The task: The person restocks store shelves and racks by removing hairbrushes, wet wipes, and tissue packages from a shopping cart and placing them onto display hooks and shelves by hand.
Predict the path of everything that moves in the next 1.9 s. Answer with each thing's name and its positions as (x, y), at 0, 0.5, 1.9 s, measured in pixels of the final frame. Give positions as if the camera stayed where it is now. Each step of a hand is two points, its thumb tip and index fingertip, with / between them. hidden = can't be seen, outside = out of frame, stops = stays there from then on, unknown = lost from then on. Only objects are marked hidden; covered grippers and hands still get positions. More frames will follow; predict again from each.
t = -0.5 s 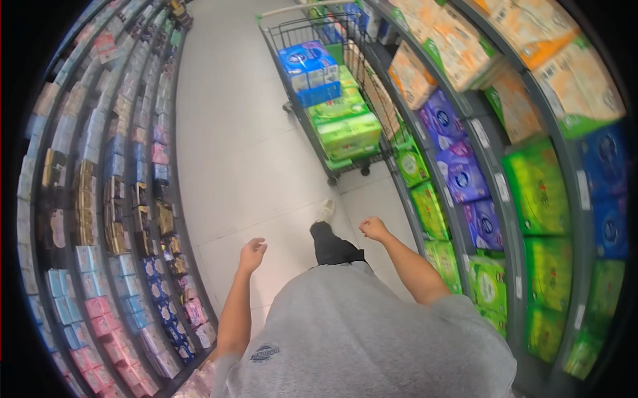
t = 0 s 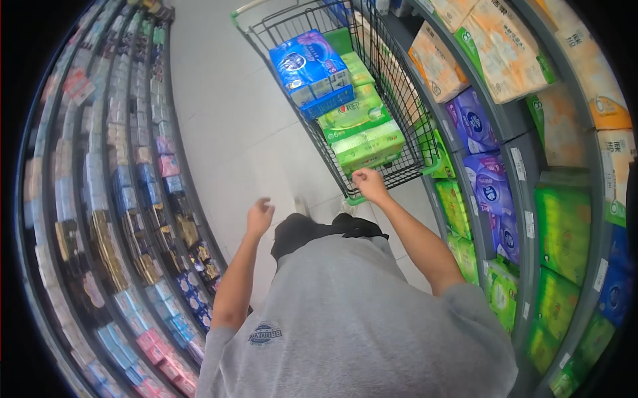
green tissue multipack: (361, 130) (363, 129) (385, 123)
left hand: (273, 208)/(270, 200) (348, 160)/(347, 141) (354, 81)/(367, 86)
right hand: (354, 178)/(354, 176) (384, 174)/(386, 174) (432, 161)/(439, 162)

